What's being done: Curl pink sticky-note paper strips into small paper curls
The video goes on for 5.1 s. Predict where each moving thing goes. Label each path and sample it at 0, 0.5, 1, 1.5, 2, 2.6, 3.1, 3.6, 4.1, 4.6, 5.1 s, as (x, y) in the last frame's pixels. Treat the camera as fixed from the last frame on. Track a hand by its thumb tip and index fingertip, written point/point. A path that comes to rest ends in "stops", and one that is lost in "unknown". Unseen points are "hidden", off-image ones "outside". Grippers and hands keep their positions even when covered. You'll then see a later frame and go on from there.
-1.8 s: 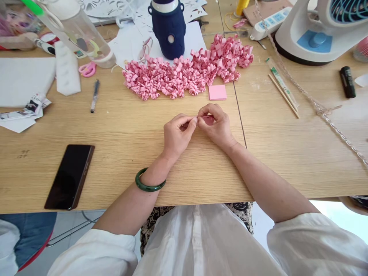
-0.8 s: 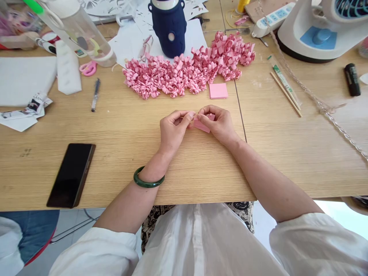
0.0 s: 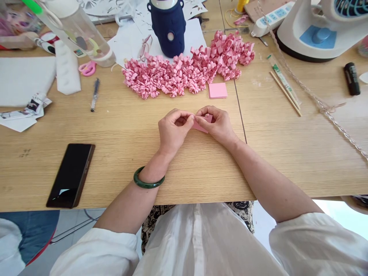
left hand: (192, 116)/(194, 118) (192, 116)/(193, 122) (196, 118)/(201, 116) (196, 118)/(200, 120) (196, 116)/(196, 118) (194, 119)/(192, 121) (191, 116)/(190, 117) (189, 115)/(191, 118) (193, 117)/(198, 116) (194, 118)/(199, 118) (196, 119)/(194, 121)

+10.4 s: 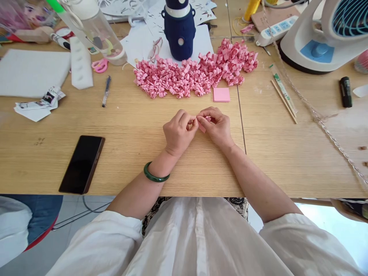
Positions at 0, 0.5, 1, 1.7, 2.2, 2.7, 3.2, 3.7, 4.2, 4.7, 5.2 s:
left hand: (194, 118)/(193, 123) (194, 114)/(197, 115) (201, 115)/(199, 121) (198, 116)/(196, 120) (198, 116)/(197, 120) (196, 113)/(195, 119) (192, 116)/(191, 121) (193, 108)/(194, 116) (194, 115)/(196, 118) (194, 116)/(197, 118) (192, 114)/(193, 118)
right hand: (197, 117)/(197, 120) (202, 114)/(201, 116) (199, 115)/(198, 116) (199, 116)/(198, 118) (199, 116)/(199, 117) (204, 108)/(204, 111) (200, 111)/(200, 119) (200, 112)/(203, 121) (200, 113)/(202, 120) (198, 120)/(202, 123) (202, 112)/(202, 118)

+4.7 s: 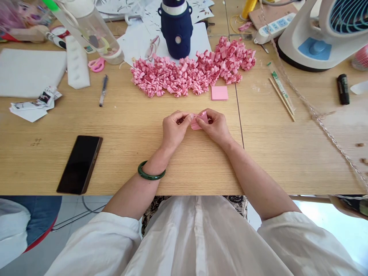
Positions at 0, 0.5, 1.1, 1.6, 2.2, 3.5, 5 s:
left hand: (192, 115)/(195, 117) (190, 112)/(191, 117) (191, 114)/(190, 117) (193, 116)/(190, 118) (193, 114)/(190, 119) (192, 110)/(192, 118) (187, 104)/(186, 109)
right hand: (196, 118)/(200, 122) (199, 111)/(200, 117) (201, 112)/(202, 119) (199, 113)/(202, 120) (196, 111)/(201, 120) stops

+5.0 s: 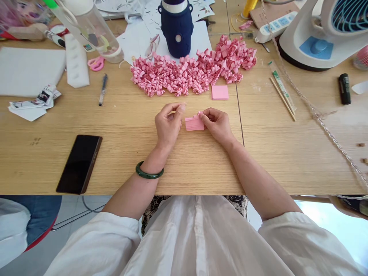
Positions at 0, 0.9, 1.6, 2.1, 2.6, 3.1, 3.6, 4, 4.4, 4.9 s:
left hand: (187, 103)/(186, 108) (196, 112)/(196, 117) (198, 116)/(191, 121) (198, 116)/(191, 120) (198, 113)/(197, 113) (197, 116)/(195, 118) stops

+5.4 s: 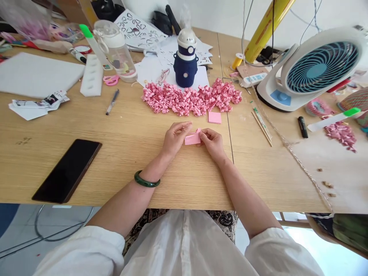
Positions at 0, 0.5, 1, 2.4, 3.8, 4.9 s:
single pink sticky-note sheet: (193, 139) (195, 138) (198, 136) (202, 141) (200, 144) (199, 143)
left hand: (191, 125)/(192, 124) (197, 132)/(197, 134) (196, 131)/(195, 132) (195, 132)/(197, 133) (193, 135)/(191, 138) (198, 132)/(196, 135)

